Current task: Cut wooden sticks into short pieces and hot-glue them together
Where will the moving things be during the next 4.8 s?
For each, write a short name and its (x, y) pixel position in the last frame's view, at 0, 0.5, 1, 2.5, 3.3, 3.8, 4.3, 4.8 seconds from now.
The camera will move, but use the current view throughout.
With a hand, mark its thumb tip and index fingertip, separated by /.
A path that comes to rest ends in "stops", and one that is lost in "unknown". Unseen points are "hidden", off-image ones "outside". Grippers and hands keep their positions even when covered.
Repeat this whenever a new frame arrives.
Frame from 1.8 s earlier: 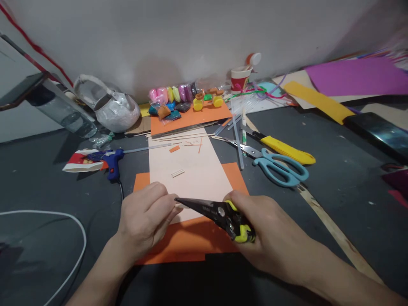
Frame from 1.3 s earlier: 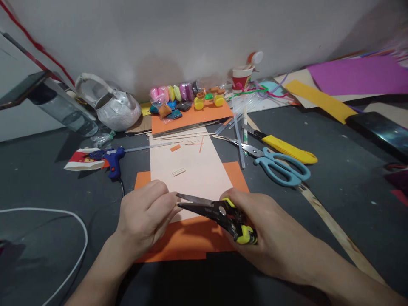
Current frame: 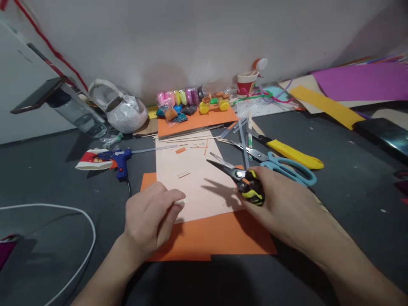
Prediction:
yellow and black pliers: (244, 180) (241, 181) (235, 183) stops
long wooden stick: hidden (180, 215) (200, 245) (198, 200) (205, 203) (203, 204) (207, 206) (209, 211)
short wooden stick piece: (181, 201) hidden hidden (186, 194) (190, 200) (196, 205) (201, 206) (203, 215)
left hand: (175, 200)/(185, 199) (148, 168)/(150, 180) (191, 189)/(201, 196) (193, 193)/(197, 192) (194, 197)/(197, 194) (194, 199)/(201, 196) (197, 200)/(200, 205) (199, 209)/(200, 218)
right hand: (238, 192)/(252, 188) (237, 189)/(247, 175) (192, 219)/(197, 218) (189, 197)/(195, 212) (196, 200)/(195, 213) (200, 205)/(204, 224) (206, 204)/(213, 220) (207, 210)/(212, 219)

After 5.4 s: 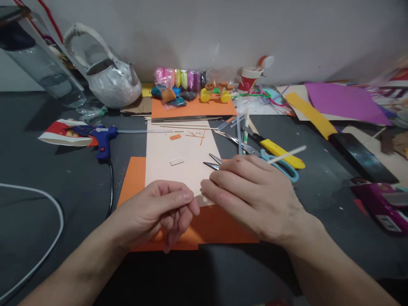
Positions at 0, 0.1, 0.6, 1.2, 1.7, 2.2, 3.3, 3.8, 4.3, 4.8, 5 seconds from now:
yellow and black pliers: (217, 164) (217, 164) (217, 164) (217, 164) (217, 164) (217, 164) (217, 164) (217, 164) (217, 164) (217, 164) (240, 182)
long wooden stick: (263, 164) (238, 153) (241, 159) (256, 157) (261, 157) (272, 156) (241, 153) (245, 151) (249, 145) (231, 131) (233, 125)
short wooden stick piece: (197, 185) (196, 181) (199, 187) (203, 197) (205, 203) (203, 203) (204, 202) (204, 201) (200, 197) (196, 188) (195, 189)
left hand: (196, 191)/(198, 214) (193, 184)/(195, 205) (184, 193)/(191, 184) (200, 196)/(198, 211) (202, 203)/(202, 215) (206, 204)/(202, 224) (199, 204)/(205, 224) (198, 204)/(206, 220) (205, 199)/(202, 222) (197, 191)/(198, 211) (196, 190)/(198, 215)
right hand: (215, 192)/(205, 191) (223, 181)/(217, 181) (195, 178)/(208, 194) (205, 184)/(215, 195) (205, 193)/(214, 201) (200, 196)/(212, 206) (205, 185)/(212, 193) (205, 184)/(211, 192) (194, 192)/(204, 199) (239, 173)/(243, 166) (246, 203)/(251, 173)

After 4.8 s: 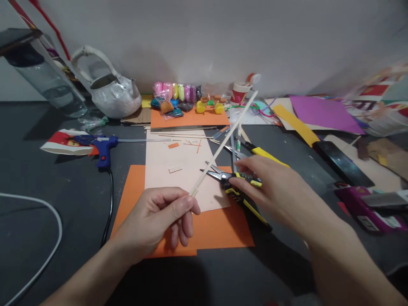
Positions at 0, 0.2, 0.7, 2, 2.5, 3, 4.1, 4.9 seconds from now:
yellow and black pliers: (234, 184) (235, 188) (247, 182) (227, 214) (226, 175) (224, 199) (216, 211) (217, 211)
long wooden stick: (224, 143) (225, 139) (230, 130) (226, 149) (250, 114) (228, 139) (225, 145) (226, 147)
short wooden stick piece: (194, 194) (193, 195) (191, 196) (192, 197) (183, 191) (180, 190) hidden hidden
left hand: (195, 197)/(197, 216) (195, 196)/(197, 219) (191, 199)/(196, 224) (195, 201)/(194, 228) (179, 192)/(174, 203) (182, 188)/(177, 168) (177, 188)/(180, 198) (179, 188)/(183, 207)
right hand: (233, 179)/(237, 173) (241, 208)/(244, 179) (257, 200)/(243, 177) (237, 227)/(215, 204) (227, 194)/(215, 176) (232, 216)/(210, 194) (226, 228)/(205, 214) (227, 225)/(209, 215)

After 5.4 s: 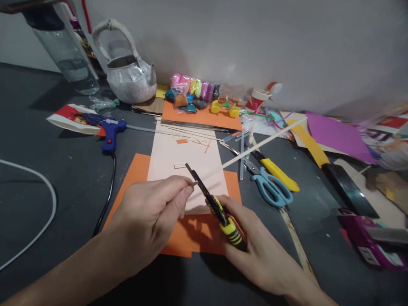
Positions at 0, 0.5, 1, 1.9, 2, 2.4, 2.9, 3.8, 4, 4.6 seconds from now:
long wooden stick: (250, 150) (245, 153) (249, 151) (247, 151) (245, 154) (242, 154) (247, 154) (243, 154) (243, 153) (246, 156)
left hand: (186, 187)/(182, 215) (192, 190)/(194, 201) (186, 188)/(184, 217) (188, 188)/(182, 220) (190, 190)/(183, 222) (189, 189)/(192, 202) (192, 190)/(196, 214) (192, 191)/(191, 218) (193, 191)/(193, 207) (192, 191)/(187, 221)
right hand: (226, 234)/(208, 213) (229, 237)/(212, 220) (229, 239)/(211, 218) (228, 237)/(213, 222) (228, 238)/(216, 225) (228, 236)/(215, 222) (227, 238)/(217, 226) (228, 238)/(218, 227) (227, 236)/(215, 222) (227, 237)/(218, 226)

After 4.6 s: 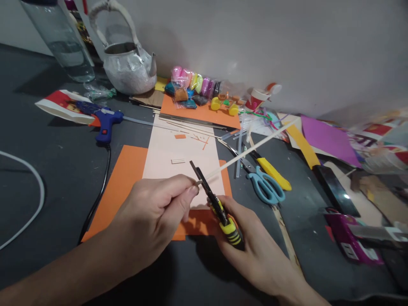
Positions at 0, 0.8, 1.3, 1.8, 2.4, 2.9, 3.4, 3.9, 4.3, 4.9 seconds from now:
yellow and black pliers: (222, 217) (222, 216) (222, 216) (222, 218) (242, 186) (245, 188) (245, 188) (245, 188) (245, 188) (243, 192)
long wooden stick: (246, 152) (244, 150) (244, 152) (243, 152) (259, 144) (241, 179) (261, 203) (255, 186) (231, 154) (227, 152)
left hand: (190, 185)/(184, 215) (193, 181)/(199, 203) (193, 186)/(191, 204) (193, 186)/(191, 212) (187, 179)/(191, 190) (194, 190)/(193, 192) (189, 194)/(183, 208) (184, 178)/(179, 195) (191, 178)/(195, 186) (189, 176)/(193, 180)
right hand: (222, 231)/(214, 221) (218, 230)/(209, 216) (218, 229)/(208, 213) (223, 232)/(214, 219) (239, 197)/(245, 185) (235, 199)/(232, 188) (208, 198)/(203, 207) (207, 174)/(203, 181) (211, 158)/(205, 160) (240, 203)/(245, 184)

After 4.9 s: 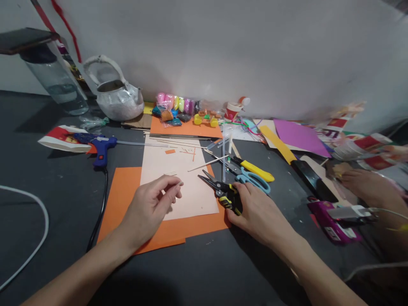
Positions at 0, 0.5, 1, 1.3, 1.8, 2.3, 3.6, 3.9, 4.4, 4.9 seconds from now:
yellow and black pliers: (226, 193) (242, 165) (233, 150) (234, 177) (206, 202) (213, 198) (208, 205) (210, 203) stops
short wooden stick piece: (180, 185) (178, 184) (172, 175) (170, 180) (174, 183) (178, 187) (177, 186) (175, 185) stops
left hand: (177, 186)/(183, 189) (175, 188)/(183, 188) (168, 180)/(175, 183) (168, 182)/(175, 180) (169, 188)/(180, 190) (171, 187)/(183, 191) (174, 185)/(178, 199) (174, 184)/(181, 197) stops
right hand: (229, 204)/(232, 187) (260, 182)/(211, 171) (233, 180)/(194, 171) (208, 209)/(203, 181) (209, 223)/(200, 201) (210, 217)/(205, 204) (207, 224)/(207, 216) (212, 218)/(211, 215) (209, 220)/(207, 212) (210, 220)/(209, 212)

